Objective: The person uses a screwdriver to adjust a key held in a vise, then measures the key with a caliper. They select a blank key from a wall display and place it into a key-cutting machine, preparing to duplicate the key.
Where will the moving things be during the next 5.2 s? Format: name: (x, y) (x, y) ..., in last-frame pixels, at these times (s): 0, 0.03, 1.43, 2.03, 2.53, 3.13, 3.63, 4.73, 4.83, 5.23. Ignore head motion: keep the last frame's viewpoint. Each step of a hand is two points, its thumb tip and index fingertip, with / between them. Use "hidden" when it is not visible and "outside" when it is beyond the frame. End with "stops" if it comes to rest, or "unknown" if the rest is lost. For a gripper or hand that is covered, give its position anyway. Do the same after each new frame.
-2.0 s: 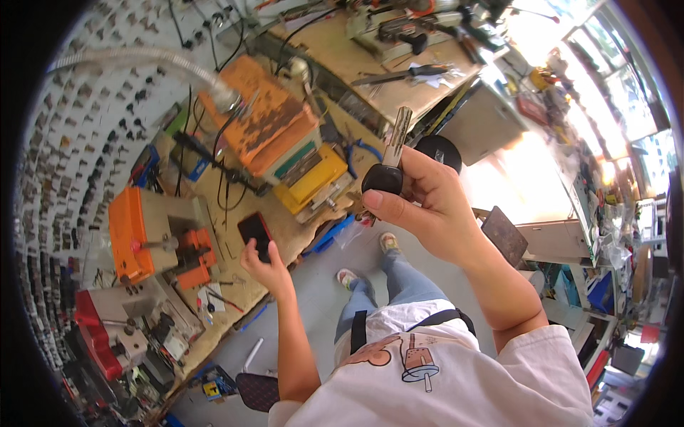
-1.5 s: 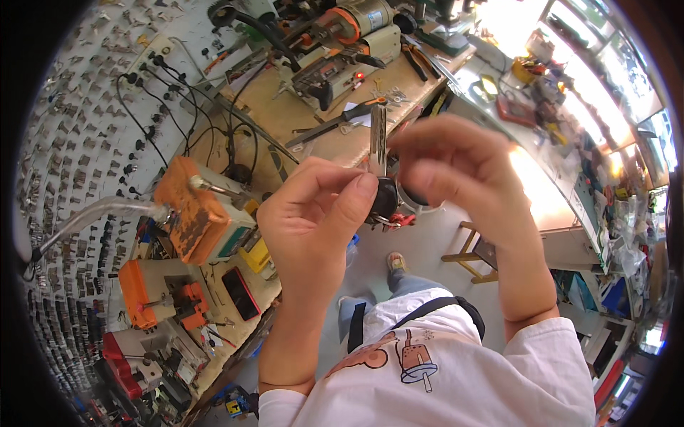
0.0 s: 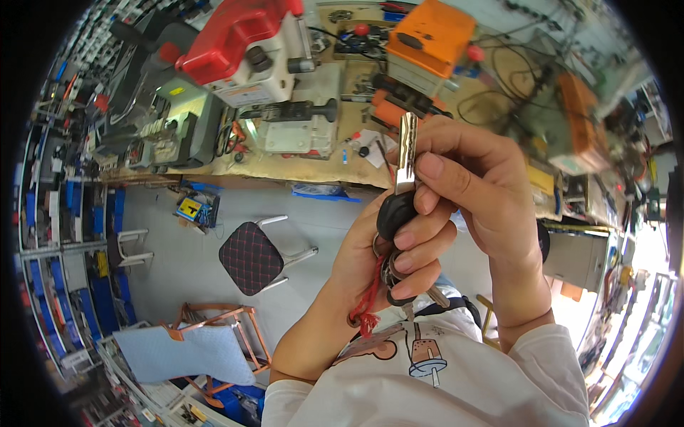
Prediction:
bunch of keys with black-headed key and red cord: (397, 216) (380, 208) (160, 80) (267, 10) (381, 21) (556, 226) (610, 251) (649, 251) (647, 264) (615, 324)
steel vernier caliper: (633, 232) (633, 232) (633, 232) (633, 232) (633, 232) (633, 232) (633, 232) (668, 256) (664, 266) (639, 288)
left hand: (392, 183)/(420, 202) (376, 174)/(404, 192) (144, 81)/(179, 64) outside (381, 18)/(385, 35) (563, 215)/(558, 220) (615, 236)/(611, 244) (652, 254)/(652, 239) (649, 269)/(650, 250) (618, 331)/(625, 305)
right hand: (421, 162)/(400, 149) (404, 151)/(383, 141) (134, 64)/(169, 40) outside (430, 19)/(425, 21) (571, 325)/(572, 319) (620, 272)/(620, 270) (660, 259)/(658, 248) (656, 266)/(654, 255) (632, 292)/(633, 273)

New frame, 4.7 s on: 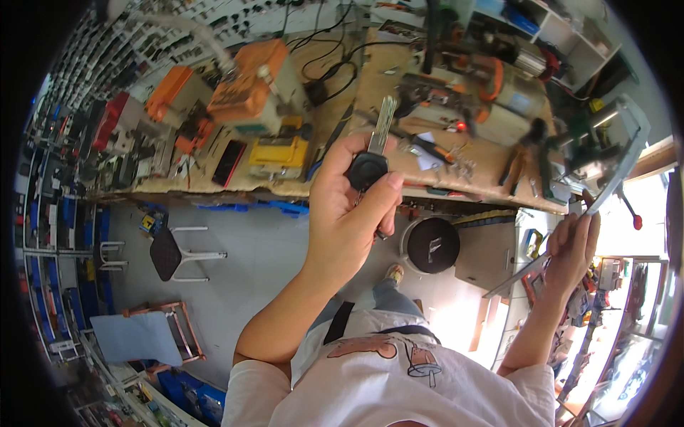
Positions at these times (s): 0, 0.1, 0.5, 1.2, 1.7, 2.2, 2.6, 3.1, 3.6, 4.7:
bunch of keys with black-headed key and red cord: (367, 171) (314, 198) (190, 286) (154, 321) (158, 312) (120, 326) (133, 311) (112, 309) (96, 315) (170, 312)
steel vernier caliper: (598, 197) (574, 219) (311, 251) (230, 259) (247, 259) (258, 247) (247, 247) (255, 247) (241, 246) (199, 250)
left hand: (395, 176)/(386, 143) (345, 211)/(334, 164) (207, 309)/(192, 258) (145, 284)/(147, 314) (144, 278)/(150, 298) (120, 335)/(115, 312) (116, 305)/(133, 291) (84, 306)/(113, 277) (80, 320)/(95, 288) (153, 295)/(174, 296)
right hand: (586, 217)/(581, 197) (562, 232)/(553, 207) (351, 277)/(370, 238) (259, 275)/(268, 241) (276, 273)/(285, 243) (289, 267)/(302, 239) (278, 265)/(286, 238) (283, 262)/(290, 235) (270, 264)/(277, 236) (218, 268)/(237, 248)

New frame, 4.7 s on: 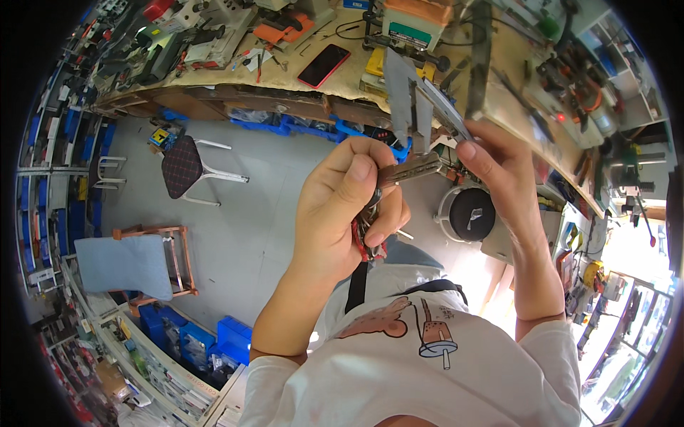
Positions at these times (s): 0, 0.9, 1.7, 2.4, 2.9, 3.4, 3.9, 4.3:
bunch of keys with black-headed key and red cord: (373, 195) (387, 205) (414, 225) (396, 233) (381, 237) (379, 239) (382, 243) (399, 203)
steel vernier caliper: (447, 112) (449, 130) (472, 154) (454, 155) (440, 156) (439, 159) (442, 147) (437, 145)
left hand: (350, 152)/(391, 165) (360, 188)/(381, 174) (417, 225)/(410, 198) (402, 227)/(394, 204) (392, 231)/(381, 204) (391, 236)/(377, 208) (385, 230)/(380, 207) (405, 219)/(391, 195)
right hand: (452, 146)/(449, 135) (451, 176)/(479, 155) (507, 194)/(535, 148) (493, 197)/(534, 147) (485, 201)/(530, 146) (483, 208)/(530, 149) (479, 195)/(511, 137) (469, 174)/(464, 142)

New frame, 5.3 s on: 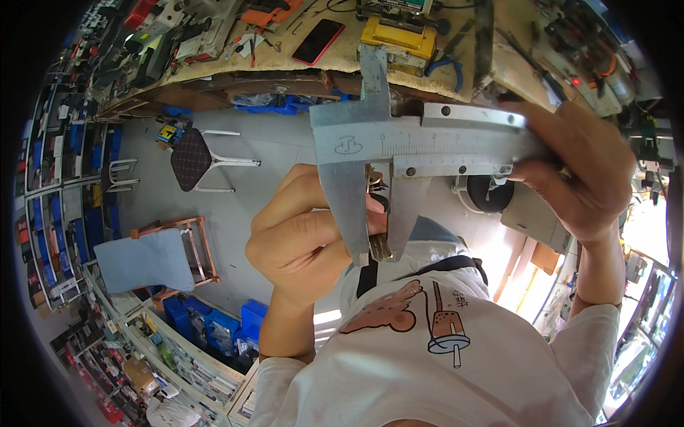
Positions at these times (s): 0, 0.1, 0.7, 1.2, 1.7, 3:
bunch of keys with black-headed key and red cord: (378, 213) (378, 215) (378, 216) (380, 231) (272, 154) (101, 42)
steel vernier caliper: (438, 141) (438, 142) (440, 148) (447, 144) (425, 105) (322, 56)
left hand: (375, 230)/(373, 217) (378, 232)/(373, 221) (376, 235)/(374, 222) (378, 217)/(376, 206) (249, 136)/(268, 122) (105, 40)/(110, 29)
right hand: (510, 181)/(516, 101) (510, 183)/(517, 103) (512, 184)/(519, 104) (502, 178)/(512, 107) (427, 115)/(421, 120) (358, 20)/(367, 19)

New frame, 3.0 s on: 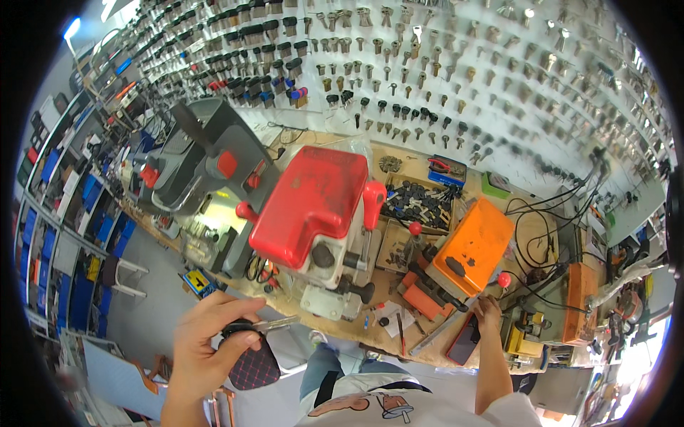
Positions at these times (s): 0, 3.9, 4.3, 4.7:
bunch of keys with black-headed key and red cord: (239, 330) outside outside outside

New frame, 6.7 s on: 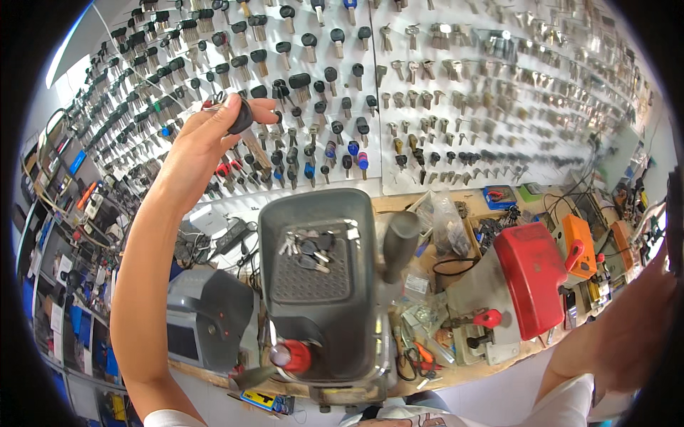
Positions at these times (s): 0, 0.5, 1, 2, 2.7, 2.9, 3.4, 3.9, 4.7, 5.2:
bunch of keys with black-headed key and red cord: (239, 115) (230, 116) (114, 149) hidden (177, 200) (182, 211) (168, 210) (191, 225) (243, 270) (253, 282)
left hand: (233, 92)/(264, 125) (222, 97)/(252, 126) (89, 140)/(149, 123) (37, 265)/(62, 210) (168, 183)/(204, 187) (173, 197)/(208, 205) (161, 200)/(183, 207) (190, 221)/(202, 230) (233, 288)/(240, 291) (240, 293)/(248, 297)
right hand: (551, 386)/(579, 383) (447, 333)/(445, 316) (414, 396)/(410, 388) (189, 368)/(186, 325) unknown

